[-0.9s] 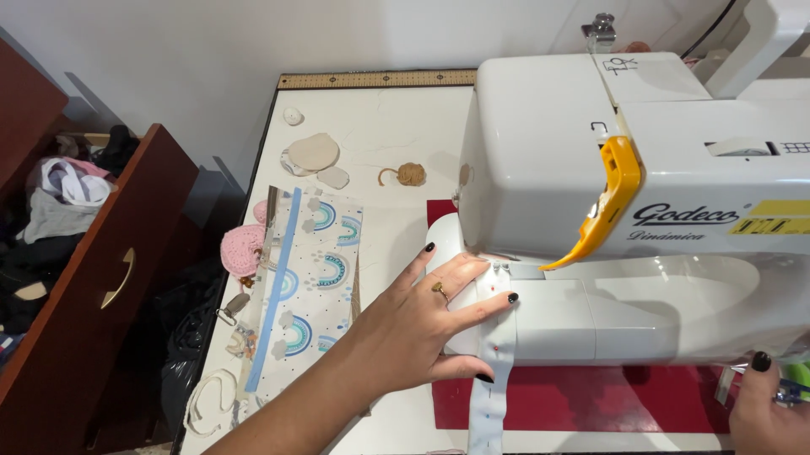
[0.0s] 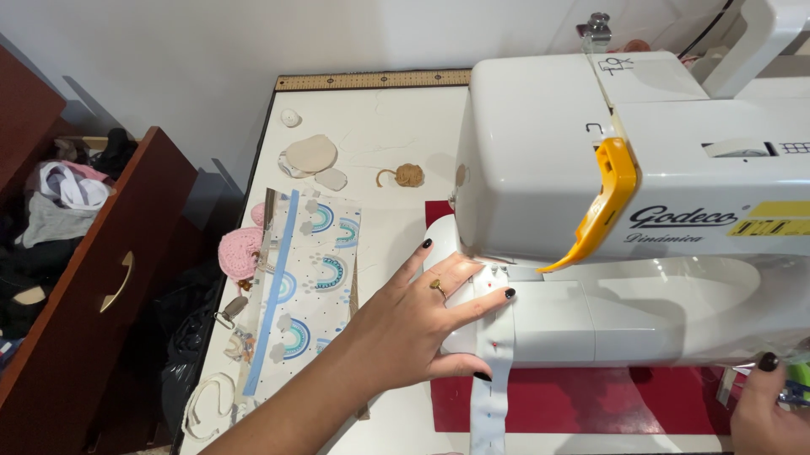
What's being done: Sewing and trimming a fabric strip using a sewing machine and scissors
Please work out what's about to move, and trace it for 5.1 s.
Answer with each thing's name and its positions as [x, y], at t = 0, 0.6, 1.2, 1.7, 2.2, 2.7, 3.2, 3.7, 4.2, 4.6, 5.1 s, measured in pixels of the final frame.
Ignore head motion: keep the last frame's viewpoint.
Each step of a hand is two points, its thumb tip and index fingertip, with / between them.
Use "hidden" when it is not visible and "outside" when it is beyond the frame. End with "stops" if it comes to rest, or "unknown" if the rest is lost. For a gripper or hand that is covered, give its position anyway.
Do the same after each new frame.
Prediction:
pinned white fabric strip: [495, 354] [496, 353] [496, 354] [494, 354] [495, 353] [496, 351] [497, 346] [496, 344] [495, 340] [491, 339] [490, 334]
left hand: [490, 374]/[504, 295] [492, 373]/[506, 300] [496, 385]/[505, 307] [492, 372]/[504, 301] [492, 365]/[499, 288] [486, 325]/[480, 272] [482, 318]/[476, 274] [478, 308]/[464, 282] [476, 297]/[474, 251] [469, 286]/[461, 254] [469, 309]/[475, 289]

